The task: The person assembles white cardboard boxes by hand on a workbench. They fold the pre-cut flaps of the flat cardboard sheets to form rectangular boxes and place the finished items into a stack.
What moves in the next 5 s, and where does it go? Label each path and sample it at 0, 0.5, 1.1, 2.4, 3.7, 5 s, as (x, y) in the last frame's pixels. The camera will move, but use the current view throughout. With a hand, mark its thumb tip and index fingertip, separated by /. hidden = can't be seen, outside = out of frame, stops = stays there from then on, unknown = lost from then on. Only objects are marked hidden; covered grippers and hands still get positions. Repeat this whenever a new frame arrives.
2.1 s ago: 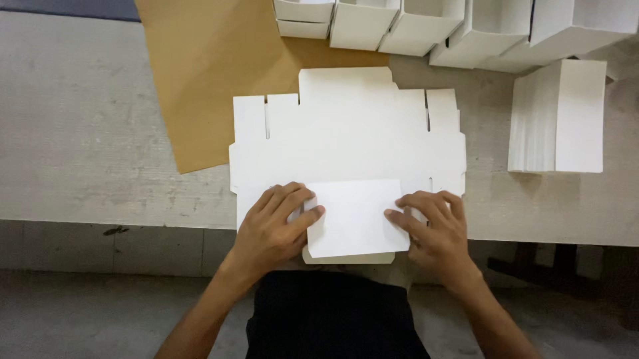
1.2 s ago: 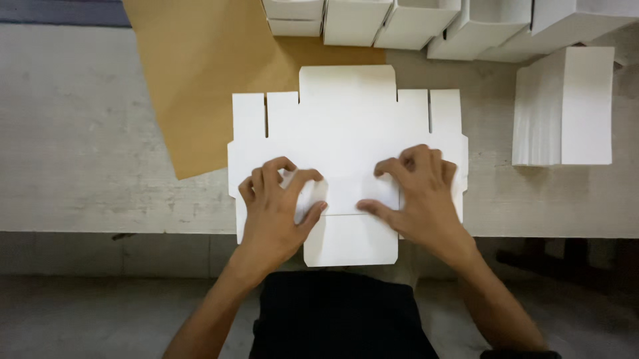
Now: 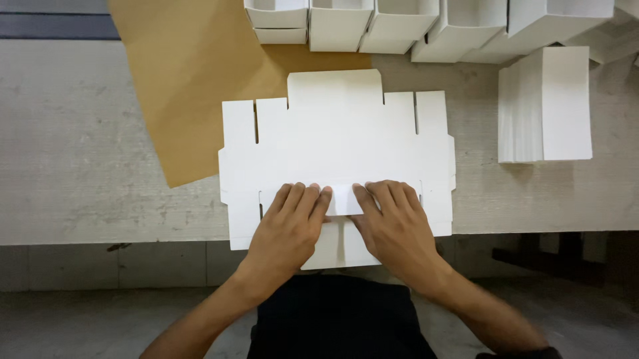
white die-cut cardboard box blank: (337, 163) (337, 151) (338, 150) (333, 180) (349, 160) (345, 160)
left hand: (327, 215)/(326, 195) (315, 185)/(324, 154) (317, 179)/(318, 137) (288, 232)/(323, 243) (345, 247)/(360, 206) (320, 208)/(317, 144)
right hand: (352, 215)/(357, 188) (361, 182)/(354, 175) (331, 192)/(328, 134) (462, 201)/(455, 158) (387, 264)/(365, 224) (371, 215)/(378, 127)

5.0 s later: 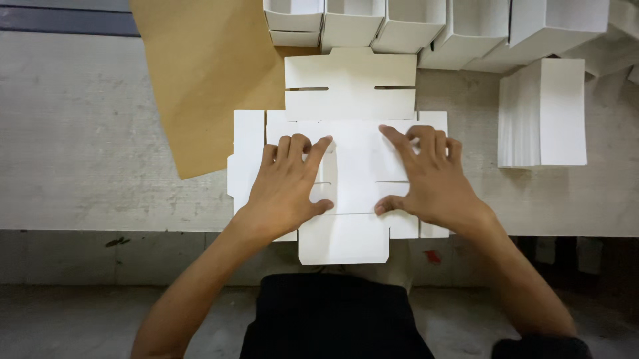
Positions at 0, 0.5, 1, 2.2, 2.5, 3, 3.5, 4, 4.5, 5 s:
white die-cut cardboard box blank: (351, 160) (350, 168) (347, 165) (349, 166) (346, 169) (346, 168) (342, 168) (369, 209) (352, 185) (351, 183)
left hand: (326, 205)/(325, 143) (331, 249)/(334, 239) (335, 231)/(340, 196) (339, 228)/(338, 213) (335, 221)/(335, 220) (323, 243)/(341, 219) (315, 244)/(342, 241) (247, 188)/(240, 185) (316, 287)/(323, 196) (297, 225)/(304, 213)
right hand: (375, 214)/(384, 129) (378, 243)/(379, 241) (355, 234)/(361, 191) (356, 237)/(356, 210) (356, 240)/(357, 218) (349, 249)/(348, 217) (449, 238)/(417, 196) (446, 243)/(432, 233) (414, 248)/(390, 200) (402, 216)/(387, 209)

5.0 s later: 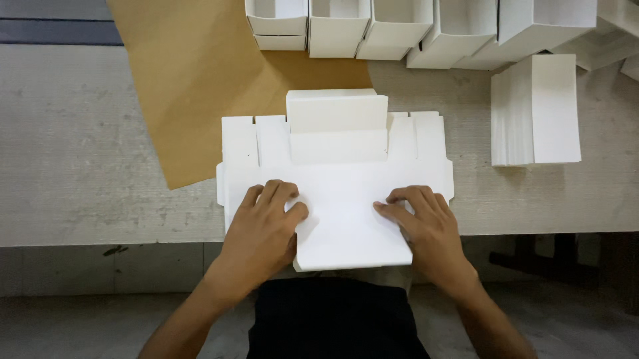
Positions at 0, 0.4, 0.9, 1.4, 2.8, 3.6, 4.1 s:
white die-cut cardboard box blank: (342, 187) (338, 179) (336, 179) (337, 177) stops
left hand: (290, 232)/(296, 220) (308, 201)/(290, 155) (311, 202)/(303, 195) (316, 203)/(286, 154) (319, 213)/(319, 185) (327, 192)/(320, 199) (326, 218)/(329, 198)
right hand: (395, 220)/(379, 213) (365, 192)/(390, 165) (318, 210)/(338, 178) (375, 205)/(401, 143) (325, 221)/(340, 184) (368, 219)/(352, 189) (385, 229)/(353, 199)

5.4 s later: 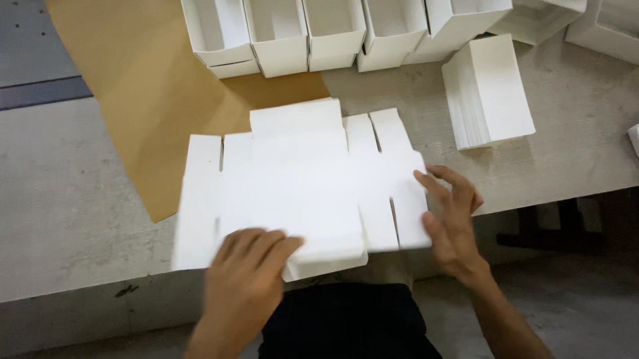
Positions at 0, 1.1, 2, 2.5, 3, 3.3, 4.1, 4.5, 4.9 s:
white die-cut cardboard box blank: (298, 195) (305, 176) (299, 165) (293, 159) (302, 169) stops
left hand: (278, 250)/(299, 239) (316, 322)/(306, 231) (278, 204)/(275, 159) (291, 206)/(275, 191) (298, 240)/(291, 227) (297, 231)/(292, 195) (299, 220)/(300, 219) (295, 246)/(300, 219) (306, 242)/(297, 215)
right hand: (424, 212)/(420, 170) (368, 269)/(339, 234) (315, 208)/(310, 149) (314, 195)/(313, 178) (320, 235)/(316, 218) (310, 245)/(301, 190) (324, 239)/(313, 216) (317, 249)/(311, 216) (326, 254)/(321, 214)

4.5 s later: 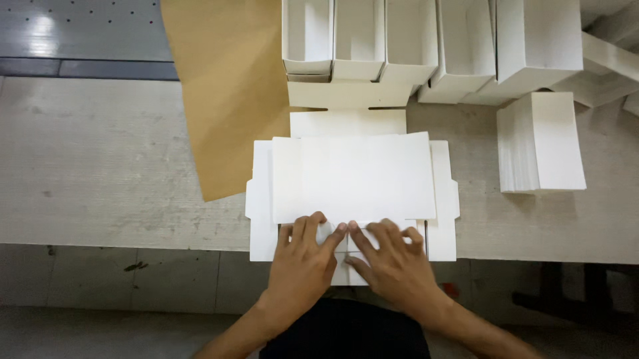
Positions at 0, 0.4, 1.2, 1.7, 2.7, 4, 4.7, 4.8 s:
white die-cut cardboard box blank: (352, 178) (352, 176) (352, 178) (345, 196) (347, 217) (348, 202) stops
left hand: (333, 249)/(343, 225) (344, 248)/(342, 220) (330, 230)/(333, 227) (264, 261)/(257, 244) (297, 216)/(303, 225) (320, 236)/(317, 229) (315, 248)/(334, 229) (312, 238)/(330, 230)
right hand: (352, 257)/(353, 224) (362, 263)/(366, 223) (358, 258)/(369, 219) (511, 203)/(472, 161) (419, 212)/(378, 221) (376, 234)/(378, 221) (388, 223)/(367, 219) (394, 218)/(374, 213)

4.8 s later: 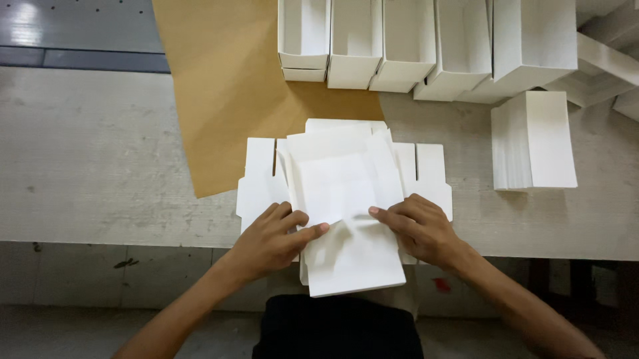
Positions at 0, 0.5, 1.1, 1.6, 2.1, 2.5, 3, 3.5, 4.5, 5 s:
white die-cut cardboard box blank: (341, 199) (341, 197) (348, 208) (348, 206) (348, 195) (345, 188) stops
left hand: (307, 238)/(325, 230) (311, 237)/(328, 229) (301, 256)/(329, 244) (314, 264)/(328, 242) (321, 243)/(333, 232) (317, 228)/(301, 197) (347, 211)/(373, 183) (385, 208)/(389, 196) (322, 246)/(304, 231) (321, 230)/(302, 243)
right hand: (390, 218)/(370, 213) (384, 215)/(370, 217) (387, 277)/(368, 242) (389, 271)/(368, 239) (384, 239)/(373, 237) (381, 234)/(391, 220) (375, 238)/(379, 217) (375, 235)/(383, 213) (380, 234)/(388, 211) (374, 237)/(390, 222)

